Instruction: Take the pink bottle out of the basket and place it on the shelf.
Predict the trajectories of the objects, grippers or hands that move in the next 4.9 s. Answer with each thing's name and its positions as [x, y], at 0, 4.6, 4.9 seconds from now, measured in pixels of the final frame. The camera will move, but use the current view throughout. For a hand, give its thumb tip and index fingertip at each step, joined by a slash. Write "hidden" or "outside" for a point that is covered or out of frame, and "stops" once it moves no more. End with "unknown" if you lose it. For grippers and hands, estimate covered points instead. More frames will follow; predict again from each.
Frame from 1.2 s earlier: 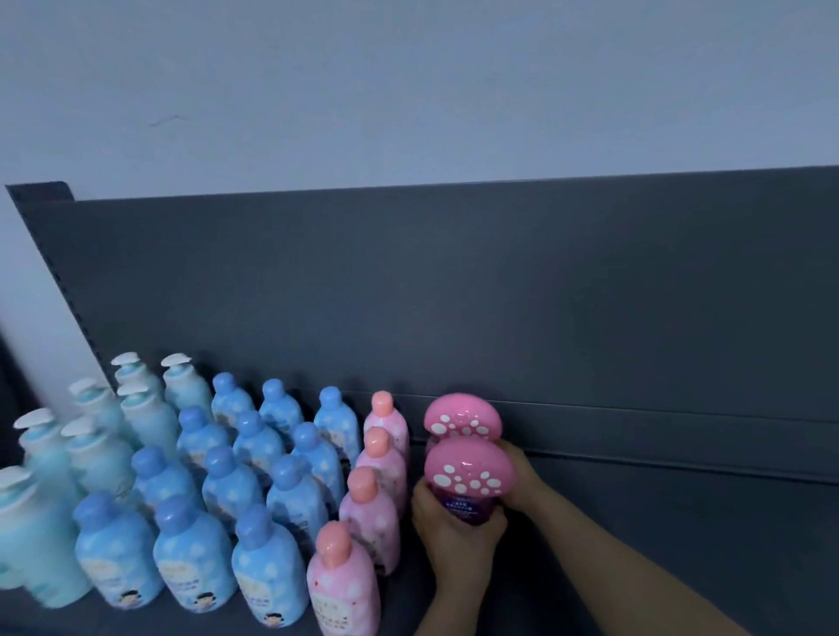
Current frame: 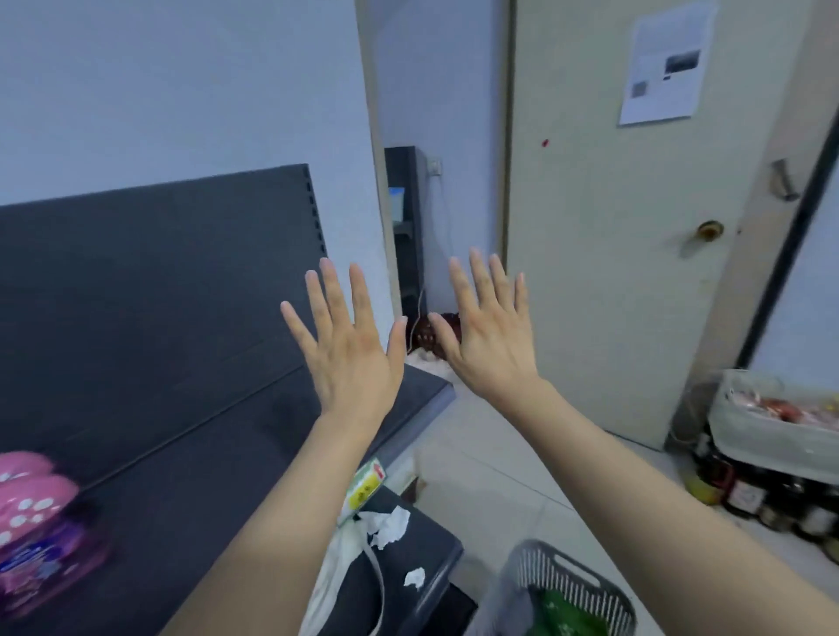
left hand: [395, 316]/[346, 265] [135, 572]/[45, 613] [140, 582]/outside
right hand: [434, 310]/[456, 266] [64, 578]/[45, 581] [70, 609]/[65, 579]

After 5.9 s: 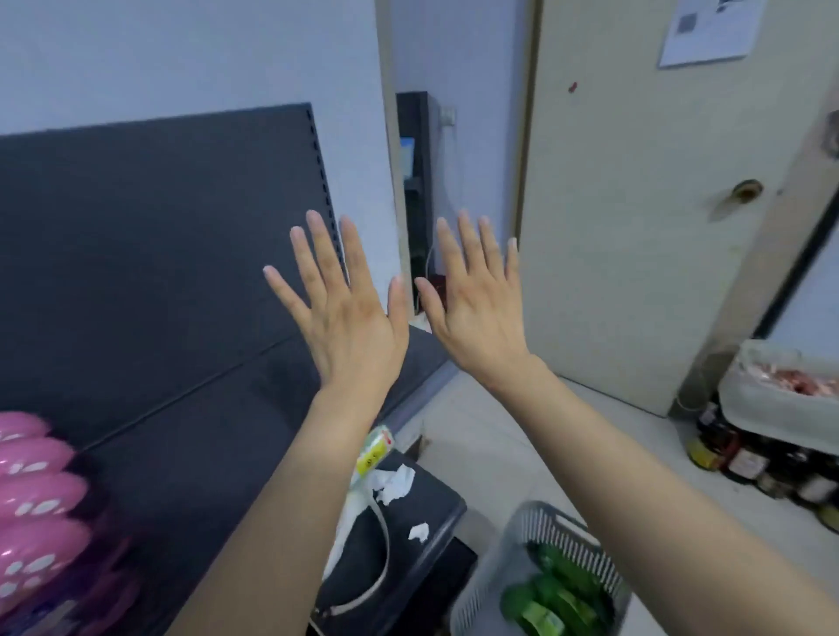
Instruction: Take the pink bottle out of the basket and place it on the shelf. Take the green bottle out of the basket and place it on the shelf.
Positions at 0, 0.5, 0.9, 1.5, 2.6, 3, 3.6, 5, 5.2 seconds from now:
green mushroom-cap bottle: [566, 607] [566, 607] [566, 607] [567, 608] [571, 620] [588, 547] [530, 377] [199, 404] [175, 406]
green mushroom-cap bottle: [532, 615] [532, 615] [536, 620] [540, 628] [533, 635] [541, 555] [452, 452] [199, 453] [192, 449]
left hand: [394, 274]/[338, 217] [569, 411]/[539, 375] [573, 536]/[545, 513] [558, 629]/outside [551, 631]/outside [565, 556]/[546, 561] [488, 470]/[466, 443] [238, 447]/[185, 449] [227, 441]/[168, 446]
right hand: [422, 274]/[446, 225] [576, 414]/[583, 389] [572, 539]/[579, 514] outside [566, 635]/outside [573, 565]/[587, 562] [538, 411]/[507, 389] [224, 419]/[217, 419] [202, 413]/[198, 423]

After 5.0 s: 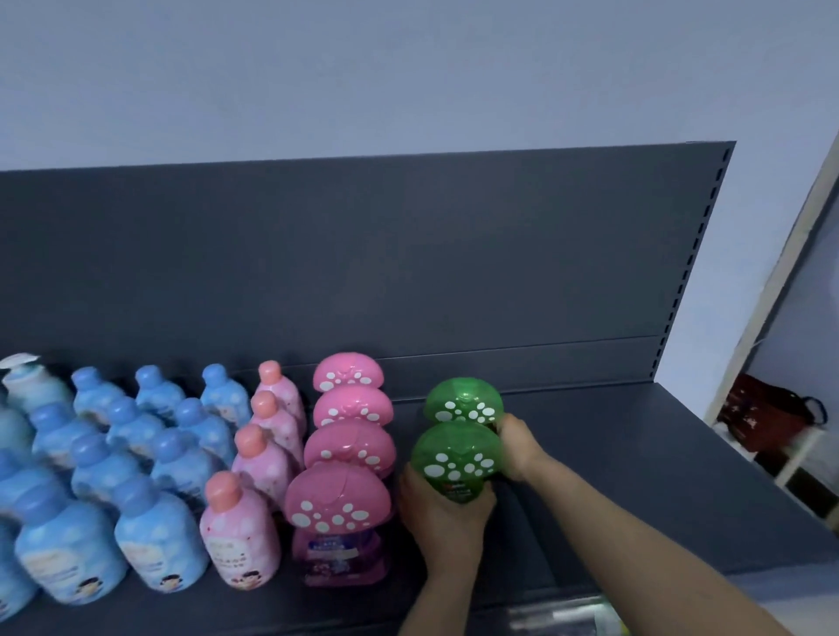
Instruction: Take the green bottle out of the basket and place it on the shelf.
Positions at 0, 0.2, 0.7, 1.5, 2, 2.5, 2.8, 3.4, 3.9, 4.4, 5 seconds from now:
green mushroom-cap bottle: [464, 408] [446, 399] stops
green mushroom-cap bottle: [458, 466] [451, 455] stops
green mushroom-cap bottle: outside outside outside outside outside outside outside outside outside [651, 524] [466, 513]
left hand: [495, 488]/[455, 461] [487, 473]/[440, 445] [523, 466]/[449, 406] outside outside outside outside outside outside [647, 553]/[606, 507] [464, 533]/[444, 488]
right hand: [481, 437]/[477, 436] [465, 420]/[461, 430] [498, 398]/[526, 364] outside outside outside outside outside outside [639, 588]/[643, 532] [469, 562]/[469, 507]

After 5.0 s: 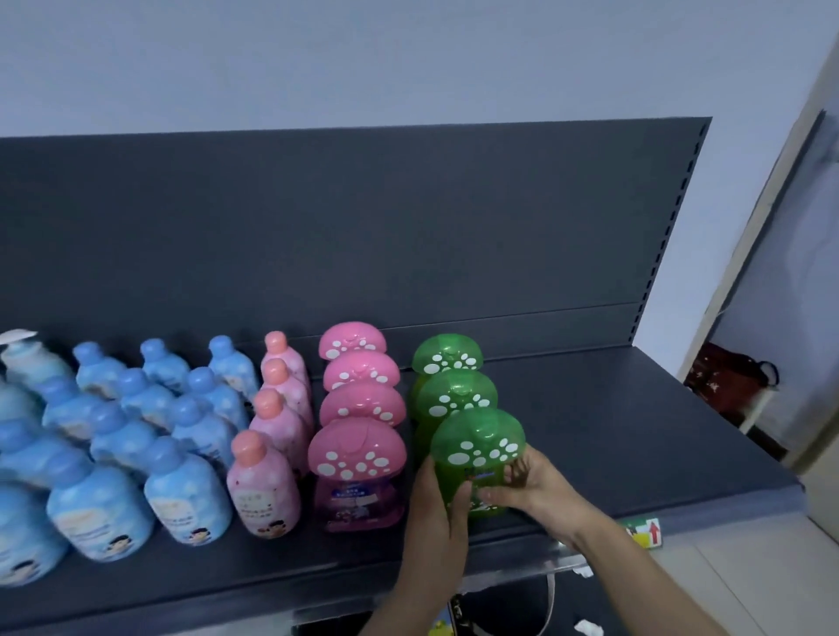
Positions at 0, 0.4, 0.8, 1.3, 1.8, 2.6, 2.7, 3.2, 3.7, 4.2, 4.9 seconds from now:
pink mushroom-cap bottle: [358, 472] [358, 472] [367, 473] stops
left hand: [476, 476]/[453, 440] [374, 513]/[303, 474] [408, 503]/[347, 461] [410, 504]/[351, 464] [406, 501]/[350, 465] [347, 439]/[350, 424] [345, 439]/[349, 425] [346, 440]/[355, 425] [308, 381]/[314, 337] [343, 383]/[357, 366] [331, 367]/[355, 324]
right hand: [478, 503]/[474, 458] [468, 508]/[472, 462] [471, 516]/[471, 473] [471, 515]/[471, 473] [476, 522]/[471, 477] [477, 449]/[472, 450] [476, 448]/[469, 449] [467, 447]/[467, 447] [470, 421]/[464, 390] [457, 389]/[454, 378] [459, 386]/[448, 391]

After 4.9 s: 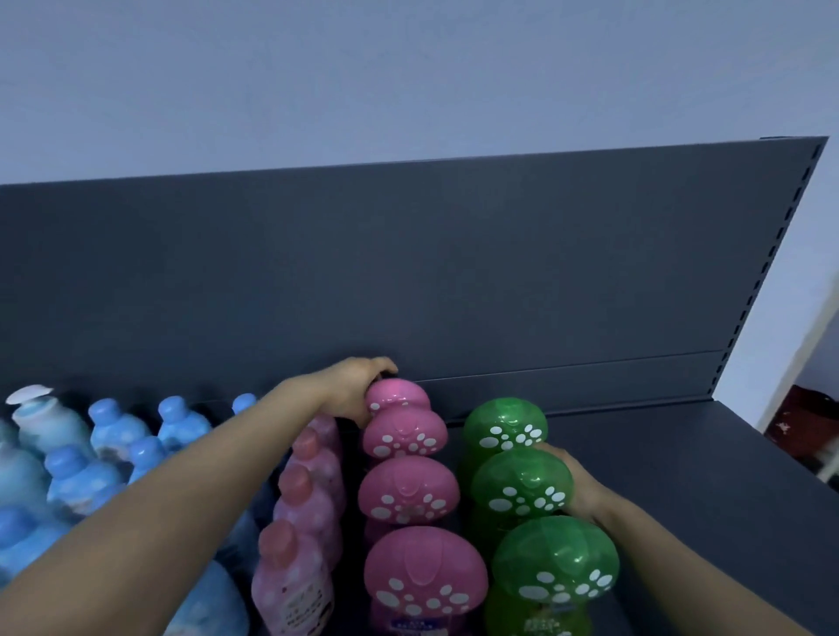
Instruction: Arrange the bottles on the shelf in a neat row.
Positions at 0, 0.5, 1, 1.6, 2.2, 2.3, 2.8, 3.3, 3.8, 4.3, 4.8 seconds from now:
pink mushroom-cap bottle: [423, 591] [423, 591] [423, 591] [435, 582] [406, 603] stops
green mushroom-cap bottle: [549, 581] [549, 581] [549, 581] [562, 567] [503, 603] stops
small pink bottle: [291, 585] [291, 585] [291, 585] [291, 585] [291, 585] [298, 567] [305, 596] [302, 604] stops
small blue bottle: [210, 607] [210, 607] [210, 607] [210, 607] [210, 607] [200, 587] [211, 598] [211, 609] stops
left hand: [370, 429]/[397, 376] [381, 414]/[398, 382] outside/[363, 578] outside/[411, 578] [238, 614]/[156, 566] [241, 607]/[161, 554] [245, 627]/[181, 562] [170, 471]/[152, 410] [227, 519]/[218, 495] [219, 450]/[199, 411] [231, 452]/[246, 452]
right hand: [519, 455]/[507, 463] [516, 444]/[506, 457] [606, 596]/[582, 562] outside/[565, 589] [259, 629]/[340, 536] [256, 619]/[339, 532] [255, 629]/[333, 579] [242, 449]/[297, 405] [278, 536]/[295, 494] [275, 421]/[313, 393] [288, 481]/[312, 457]

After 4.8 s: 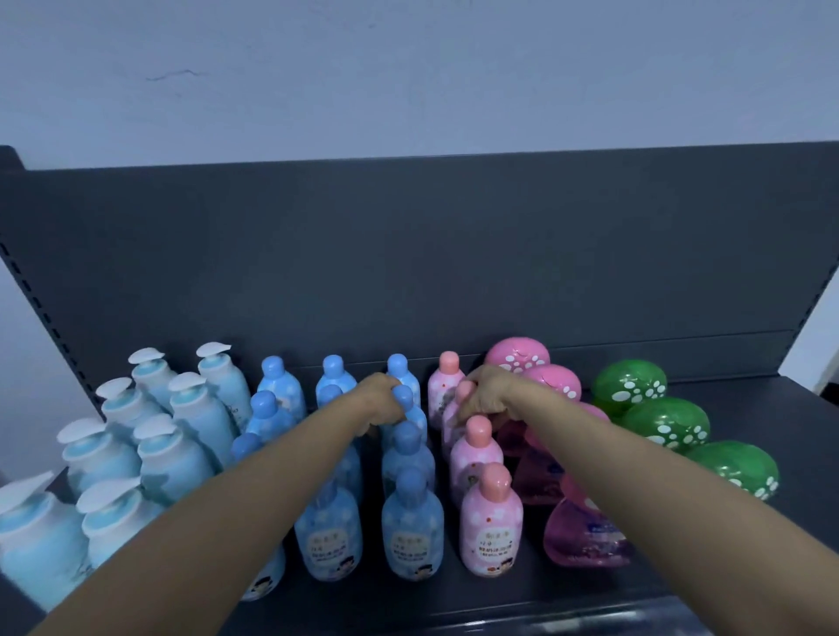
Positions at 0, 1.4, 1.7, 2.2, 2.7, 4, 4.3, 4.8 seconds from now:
small pink bottle: [490, 522] [490, 522] [490, 516] [476, 539] stops
small blue bottle: [262, 574] [262, 574] [262, 574] [262, 574] [257, 532] [257, 542] stops
left hand: [401, 400]/[404, 403] [454, 549]/[381, 489] [447, 543]/[383, 491] [274, 557]/[179, 539] [286, 552]/[222, 497] [256, 428]/[258, 389] [257, 469]/[262, 448] [260, 471]/[268, 440]
right hand: [451, 426]/[459, 409] [471, 573]/[532, 497] [470, 555]/[517, 493] outside/[361, 540] [299, 551]/[364, 491] [299, 423]/[340, 380] [316, 469]/[334, 433] [316, 474]/[338, 431]

